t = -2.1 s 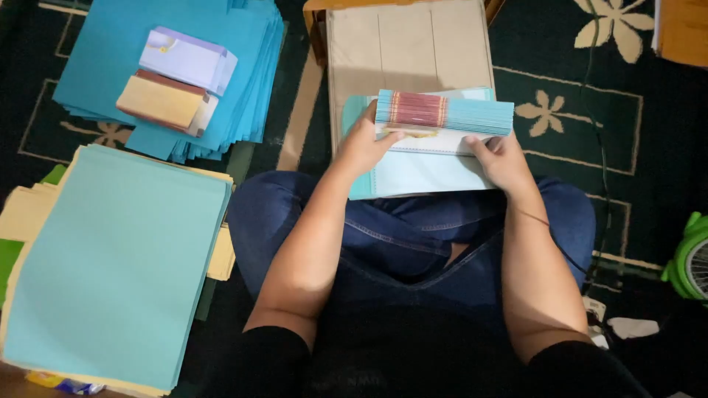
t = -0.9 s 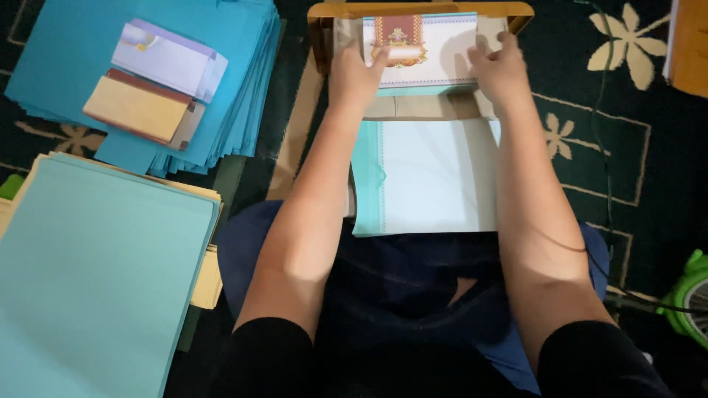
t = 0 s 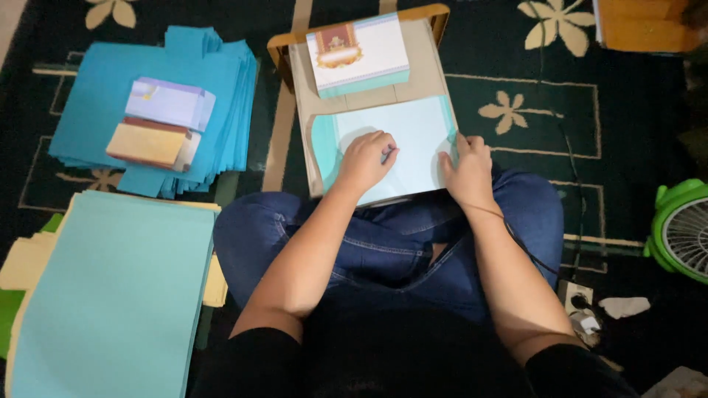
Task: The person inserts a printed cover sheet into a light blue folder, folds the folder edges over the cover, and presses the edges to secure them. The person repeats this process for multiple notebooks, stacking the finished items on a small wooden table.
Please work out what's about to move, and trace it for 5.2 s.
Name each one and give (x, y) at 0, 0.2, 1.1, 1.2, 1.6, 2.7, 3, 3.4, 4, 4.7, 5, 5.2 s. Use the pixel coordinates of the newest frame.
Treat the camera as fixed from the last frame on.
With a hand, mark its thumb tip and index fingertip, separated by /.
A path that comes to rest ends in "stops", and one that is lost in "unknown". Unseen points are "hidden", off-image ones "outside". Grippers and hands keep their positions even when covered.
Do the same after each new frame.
teal and white invitation card: (387, 148) (389, 148) (383, 140) (374, 146) (376, 155) (380, 153) (389, 145) (418, 117) (387, 150) (386, 151) (384, 152) (380, 152)
left hand: (394, 152)/(392, 150) (393, 152)/(393, 149) (368, 138)/(350, 103) (347, 130)/(312, 84) (376, 141)/(381, 122) (368, 141)/(370, 119) (377, 138)/(391, 109) (345, 114)/(341, 102) (372, 132)/(376, 114) (374, 140)/(374, 127) (363, 133)/(367, 123) (370, 138)/(379, 136)
right hand: (445, 156)/(458, 138) (447, 152)/(456, 126) (431, 157)/(430, 138) (402, 169)/(398, 160) (397, 170)/(392, 160) (407, 168)/(405, 157) (407, 170)/(407, 159) (423, 122)/(442, 100) (404, 151)/(402, 135) (392, 127)/(375, 107) (402, 172)/(394, 145) (421, 147)/(417, 130)

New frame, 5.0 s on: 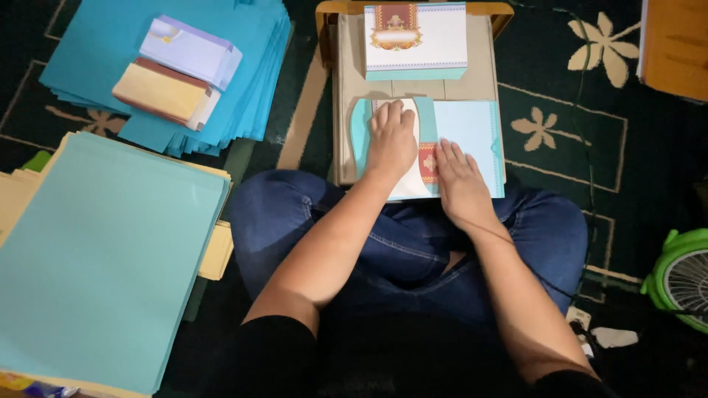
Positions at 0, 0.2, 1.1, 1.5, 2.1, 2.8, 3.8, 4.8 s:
teal and white invitation card: (405, 149) (402, 150) (405, 152) (404, 150) (399, 150) (434, 131) (420, 35) (410, 37)
left hand: (405, 129)/(411, 119) (414, 137)/(423, 135) (423, 135)/(428, 140) (415, 133)/(410, 110) (408, 132)/(409, 110) (442, 145)/(447, 122) (357, 104)/(339, 71) (400, 122)/(409, 114)
right hand: (440, 177)/(437, 147) (468, 156)/(466, 137) (441, 174)/(427, 162) (431, 162)/(425, 136) (423, 195)/(428, 162) (459, 141)/(459, 139) (473, 43)/(473, 34) (463, 30)/(466, 25)

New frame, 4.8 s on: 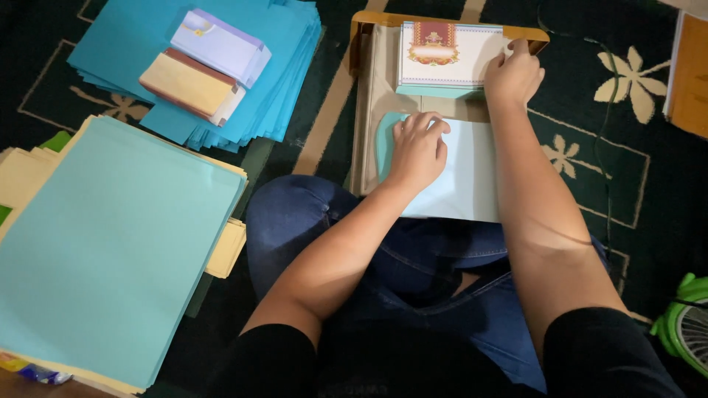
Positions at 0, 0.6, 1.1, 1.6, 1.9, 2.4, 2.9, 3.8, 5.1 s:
teal and white invitation card: (445, 169) (457, 170) (465, 167) (474, 164) (443, 161) (432, 171) (431, 169) (465, 187) (437, 170)
left hand: (436, 141)/(447, 133) (468, 170)/(470, 153) (479, 156)/(469, 155) (471, 134)/(457, 157) (442, 126)/(443, 125) (444, 149)/(449, 139) (444, 149)/(449, 136) (453, 155)/(458, 157) (453, 160)/(456, 138)
right hand: (507, 54)/(509, 49) (512, 184)/(533, 168) (536, 184)/(513, 163) (528, 181)/(509, 161) (502, 186)/(514, 168) (464, 185)/(462, 158) (465, 189)/(463, 160) (514, 167)/(511, 165) (466, 193)/(456, 164)

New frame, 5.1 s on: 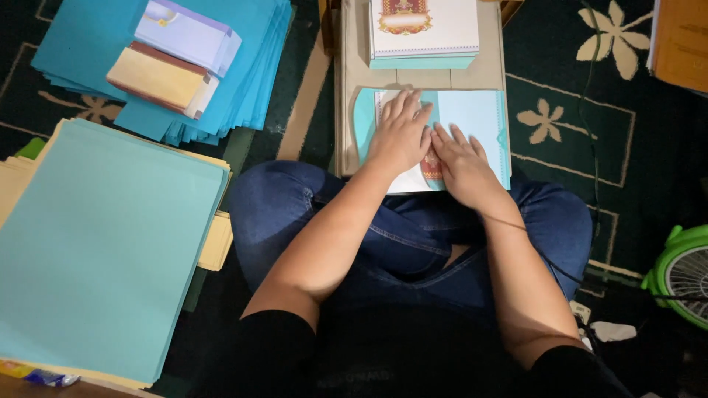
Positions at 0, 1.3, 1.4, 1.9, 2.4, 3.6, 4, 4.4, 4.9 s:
teal and white invitation card: (412, 142) (422, 140) (423, 140) (409, 139) (410, 142) (474, 109) outside (427, 18) (427, 18)
left hand: (428, 130)/(430, 108) (429, 130)/(441, 137) (429, 130)/(439, 139) (424, 127)/(428, 96) (418, 125)/(417, 111) (427, 107)/(433, 101) (376, 319)/(421, 355) (364, 265)/(403, 301) (389, 276)/(410, 307)
right hand: (443, 163)/(431, 134) (476, 133)/(464, 125) (476, 133)/(465, 124) (437, 152)/(438, 133) (437, 126)/(429, 98) (499, 114)/(510, 95) (487, 0)/outside (485, 18)/outside (519, 104)/(517, 97)

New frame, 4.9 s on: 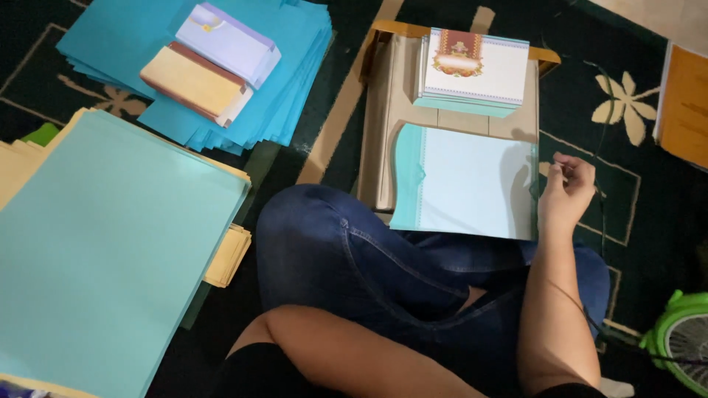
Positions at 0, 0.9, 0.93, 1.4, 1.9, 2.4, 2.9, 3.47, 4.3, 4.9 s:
teal and white invitation card: (465, 181) (469, 188) (469, 188) (482, 186) (490, 186) (485, 182) (464, 184) (449, 185) stops
left hand: (492, 355)/(508, 389) (488, 192)/(498, 188) (486, 190)/(495, 188) (481, 185)/(486, 187) (494, 174)/(482, 196) (493, 187)/(499, 181) (453, 175)/(451, 126) (461, 178)/(467, 153) (446, 173)/(453, 144) (444, 173)/(449, 141)
right hand: (559, 166)/(558, 158) (536, 188)/(543, 185) (531, 190)/(541, 185) (539, 194)/(549, 182) (524, 216)/(513, 180) (570, 196)/(568, 174) (492, 215)/(492, 190) (479, 175)/(476, 144) (479, 195)/(481, 189) (495, 188)/(480, 182)

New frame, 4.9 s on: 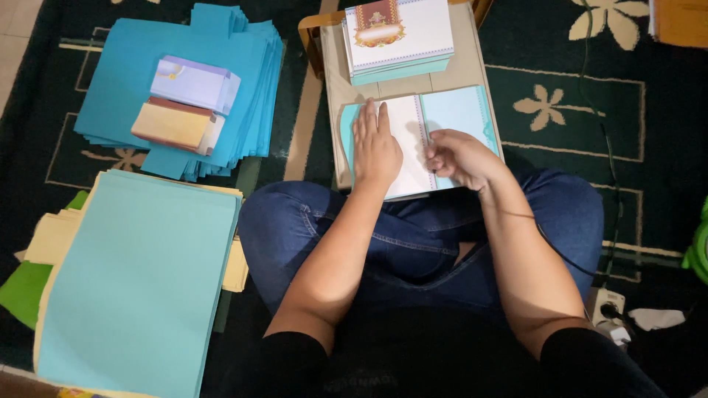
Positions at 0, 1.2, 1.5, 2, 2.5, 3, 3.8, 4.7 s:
teal and white invitation card: (394, 147) (404, 147) (394, 148) (398, 148) (397, 150) (409, 148) (397, 149) (395, 144)
left hand: (387, 138)/(383, 107) (393, 133)/(384, 101) (405, 137)/(402, 115) (408, 145)/(409, 118) (400, 142)/(406, 139) (414, 151)/(427, 153) (407, 137)/(404, 116) (425, 198)/(421, 158)
right hand: (434, 139)/(425, 137) (442, 149)/(456, 113) (421, 145)/(416, 151) (422, 126)/(413, 102) (444, 145)/(428, 141) (460, 130)/(450, 132) (416, 140)/(409, 113) (434, 126)/(422, 117)

